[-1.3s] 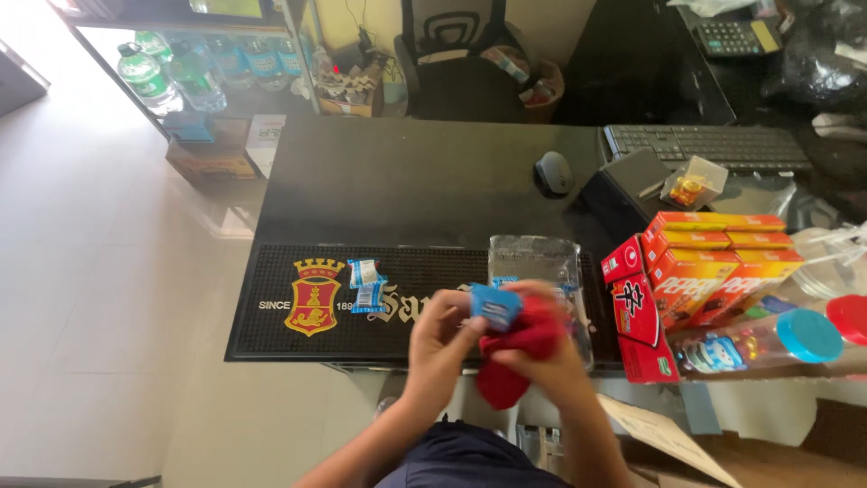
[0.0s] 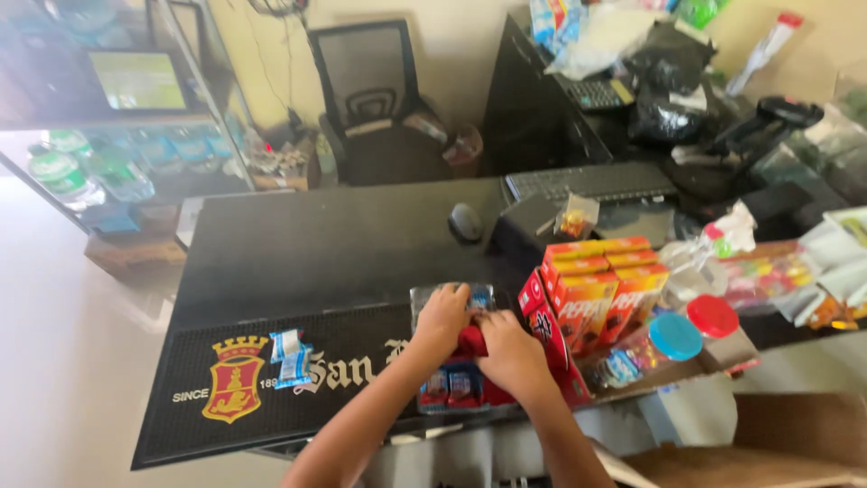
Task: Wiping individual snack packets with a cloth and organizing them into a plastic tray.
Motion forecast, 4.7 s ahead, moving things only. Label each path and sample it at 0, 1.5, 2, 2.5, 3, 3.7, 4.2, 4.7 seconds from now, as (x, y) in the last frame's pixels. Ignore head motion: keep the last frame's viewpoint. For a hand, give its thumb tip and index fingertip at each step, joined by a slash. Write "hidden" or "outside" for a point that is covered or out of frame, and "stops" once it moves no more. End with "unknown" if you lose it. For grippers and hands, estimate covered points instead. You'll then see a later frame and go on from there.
red cloth: (477, 347) (347, 342) (392, 349) (369, 377) (394, 368) (367, 453) (431, 391) (434, 362)
blue and red snack packet: (480, 297) (413, 315) stops
blue and red snack packet: (284, 344) (237, 337) (216, 356) (246, 379) (310, 351) (324, 344) (404, 342) (402, 309)
left hand: (473, 310)/(465, 296) (323, 329)/(309, 315) (321, 336)/(311, 313) (349, 357)/(339, 351) (356, 336)/(339, 332) (312, 308)/(330, 296) (414, 348)/(404, 327) (406, 307)/(392, 281)
right hand: (482, 359)/(476, 315) (336, 318)/(346, 290) (388, 334)/(413, 309) (360, 356)/(375, 334) (375, 350)/(393, 316) (343, 454)/(348, 410) (415, 376)/(434, 345) (425, 343)/(429, 311)

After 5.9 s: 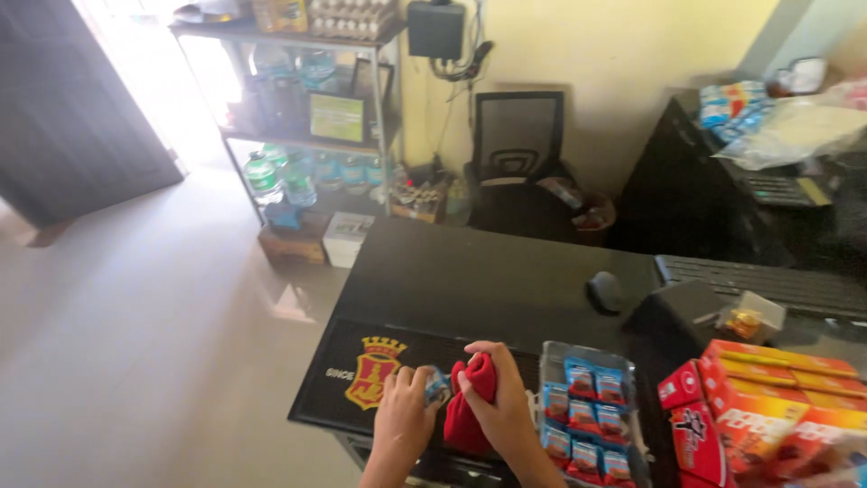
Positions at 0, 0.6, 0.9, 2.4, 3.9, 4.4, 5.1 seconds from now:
red cloth: (470, 401) (474, 412) (496, 430) (579, 464) (595, 463) (576, 456) (628, 470)
blue and red snack packet: (436, 389) (454, 386) (462, 411) (562, 439) (572, 408) (550, 396) (523, 383)
left hand: (435, 405)/(425, 371) (450, 422)/(453, 385) (472, 432)/(477, 407) (536, 439)/(536, 416) (567, 422)/(565, 400) (556, 426)/(559, 404) (601, 456)/(618, 425)
right hand: (464, 379)/(470, 353) (454, 416)/(466, 366) (477, 409)/(483, 396) (556, 459)/(575, 428) (585, 456)/(583, 414) (569, 458)/(570, 401) (614, 459)/(633, 430)

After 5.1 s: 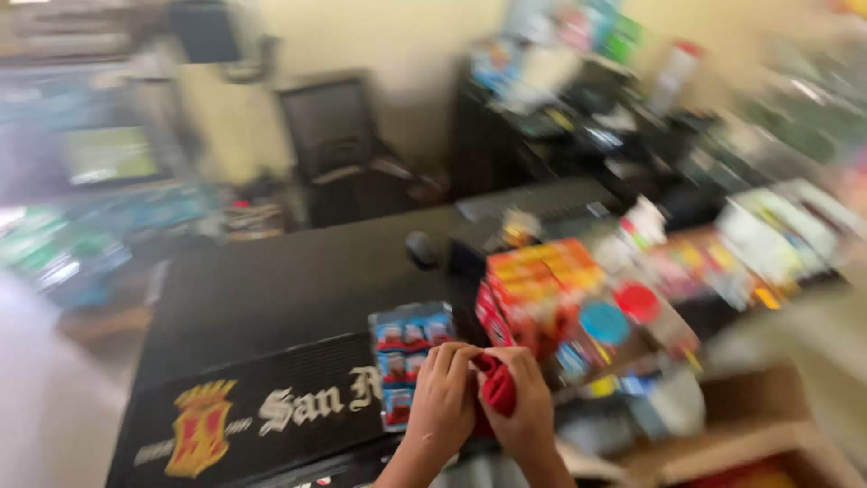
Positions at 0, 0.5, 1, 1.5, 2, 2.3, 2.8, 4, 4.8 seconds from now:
red cloth: (493, 388) outside outside outside outside outside outside outside outside
left hand: (470, 386)/(476, 353) outside outside outside outside outside outside outside outside
right hand: (481, 383)/(489, 353) outside outside outside outside outside outside outside outside

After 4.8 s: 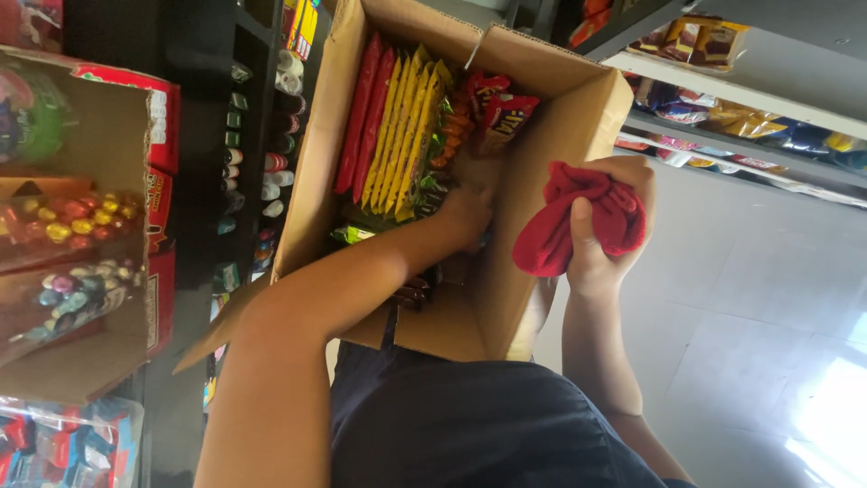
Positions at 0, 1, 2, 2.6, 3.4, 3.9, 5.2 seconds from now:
red cloth: (578, 218) (575, 209) (651, 226) (639, 229) (637, 229) (642, 231) outside
left hand: (474, 245)/(481, 218) (469, 261)/(489, 243) (459, 288)/(469, 279) (456, 294)/(454, 287) (453, 293)/(459, 282) (459, 282)/(496, 274) outside
right hand: (572, 203)/(592, 172) (565, 196)/(585, 167) (671, 209)/(680, 172) (652, 215)/(657, 183) (650, 216)/(654, 182) (652, 216)/(655, 186) outside

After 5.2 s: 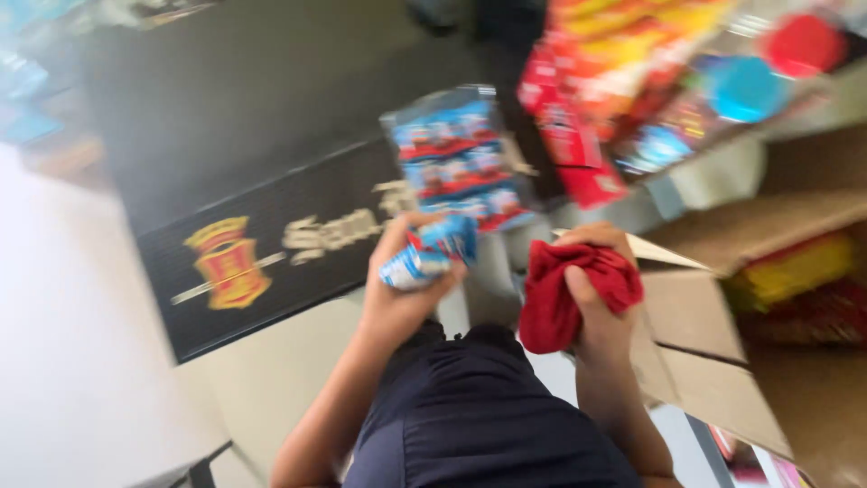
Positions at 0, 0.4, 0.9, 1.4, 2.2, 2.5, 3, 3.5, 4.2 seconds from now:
red cloth: (569, 290) (433, 264) (395, 248) (402, 236) (455, 202) (391, 252) (441, 230) (448, 229) (451, 204)
blue and red snack packet: (436, 258) (358, 243) (346, 238) (310, 222) (370, 218) (378, 214) (393, 207) (415, 205) (415, 140)
blue and red snack packet: (454, 235) (258, 185) (213, 121) stops
blue and red snack packet: (406, 270) (283, 263) (146, 256) stops
blue and red snack packet: (431, 244) (333, 217) (221, 185) stops
blue and red snack packet: hidden (303, 213) (257, 196) stops
left hand: (460, 267)/(442, 230) (377, 262)/(353, 180) (351, 256)/(314, 225) (322, 238)/(300, 217) (357, 225)/(355, 218) (377, 235)/(371, 228) (381, 215)/(376, 211) (389, 186)/(388, 183) (419, 132)/(385, 123)
right hand: (571, 274)/(574, 247) (427, 239)/(428, 220) (387, 227)/(390, 213) (402, 226)/(403, 196) (420, 211)/(441, 157) (362, 276)/(371, 198) (401, 249)/(431, 176) (421, 249)/(428, 183) (440, 180)/(457, 151)

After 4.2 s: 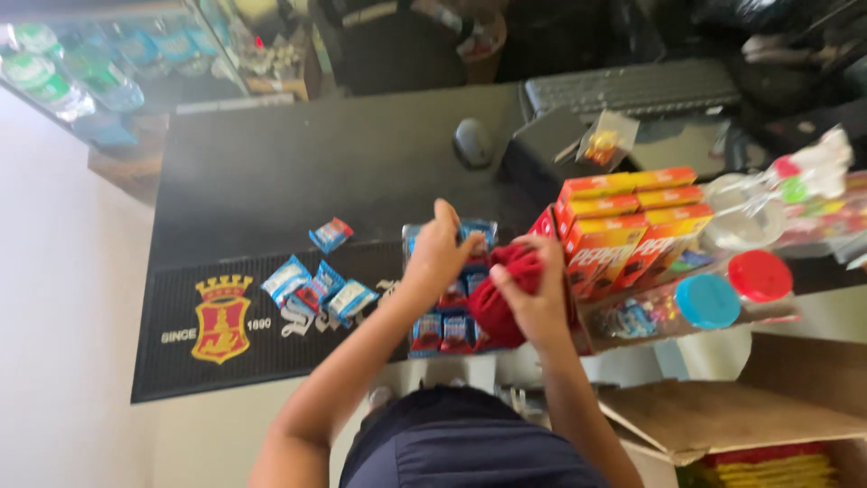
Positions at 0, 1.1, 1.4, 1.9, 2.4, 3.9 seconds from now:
red cloth: (504, 293) (448, 283) (441, 271) (414, 285) (362, 337) (458, 287)
blue and red snack packet: (475, 240) hidden hidden (506, 237) stops
blue and red snack packet: (331, 235) (366, 251) (379, 256) (378, 287) (333, 308) (377, 271)
left hand: (480, 234)/(454, 223) (391, 233)/(389, 211) (386, 256)/(380, 251) (388, 289)/(385, 275) (335, 321)/(325, 305) (390, 290)/(378, 284)
right hand: (497, 272)/(516, 251) (437, 263)/(453, 230) (428, 266)/(445, 223) (393, 250)/(398, 245) (333, 334)/(326, 290) (463, 297)/(458, 223)

